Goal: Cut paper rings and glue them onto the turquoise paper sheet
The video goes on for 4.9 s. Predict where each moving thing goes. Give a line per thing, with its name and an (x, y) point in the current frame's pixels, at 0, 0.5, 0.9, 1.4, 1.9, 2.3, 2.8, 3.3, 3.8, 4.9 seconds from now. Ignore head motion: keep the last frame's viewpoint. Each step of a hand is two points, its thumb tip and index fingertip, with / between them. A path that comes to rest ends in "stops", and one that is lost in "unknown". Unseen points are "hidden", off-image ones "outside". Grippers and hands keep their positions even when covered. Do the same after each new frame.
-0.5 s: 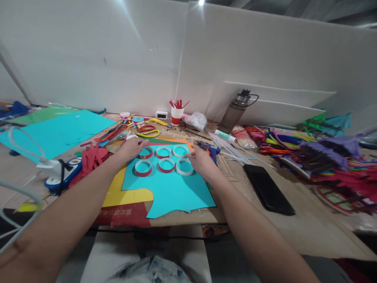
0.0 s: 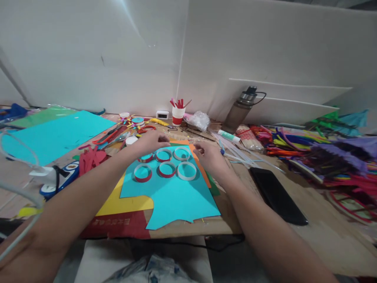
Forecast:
left hand: (169, 145)/(169, 144) (175, 158)/(192, 148) (184, 158)/(190, 150) (176, 154)/(192, 144) (184, 157)/(188, 148) (179, 156)/(182, 143) (181, 153)/(183, 144) (181, 153)/(183, 147) (181, 155)/(182, 147) (179, 146)/(178, 143)
right hand: (195, 149)/(192, 145) (194, 151)/(193, 149) (195, 150)/(193, 147) (197, 148)/(195, 147) (200, 146)/(197, 147) (199, 147)/(197, 149) (199, 149)/(198, 151) (196, 151)/(193, 148) (191, 161)/(186, 160) (194, 154)/(189, 152)

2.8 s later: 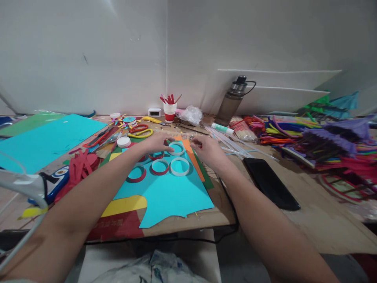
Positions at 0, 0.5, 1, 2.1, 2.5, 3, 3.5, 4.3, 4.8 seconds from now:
left hand: (174, 150)/(176, 141) (174, 151)/(176, 144) (175, 152)/(176, 144) (171, 143)/(171, 140) (168, 146)/(169, 142) (174, 152)/(174, 140) stops
right hand: (192, 144)/(191, 147) (189, 147)/(186, 144) (184, 157)/(180, 156) (187, 150)/(182, 148) (186, 152)/(182, 149) (185, 154)/(182, 150) (185, 154)/(182, 151) (210, 145)/(214, 150) (205, 149)/(209, 150)

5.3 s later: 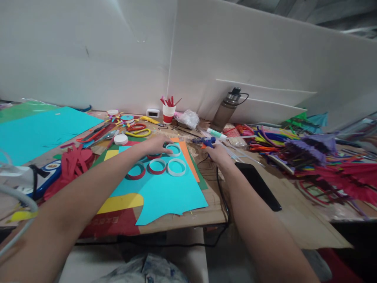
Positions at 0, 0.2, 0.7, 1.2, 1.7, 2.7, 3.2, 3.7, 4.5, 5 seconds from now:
blue hot glue gun: (209, 142) (217, 136) (200, 137) (192, 143) (189, 145) stops
right hand: (207, 148)/(206, 150) (209, 146)/(210, 142) (198, 148)/(198, 143) (192, 152)/(191, 144) (191, 154)/(189, 145) (191, 155)/(188, 145) (186, 154)/(185, 146) (188, 154)/(187, 147) stops

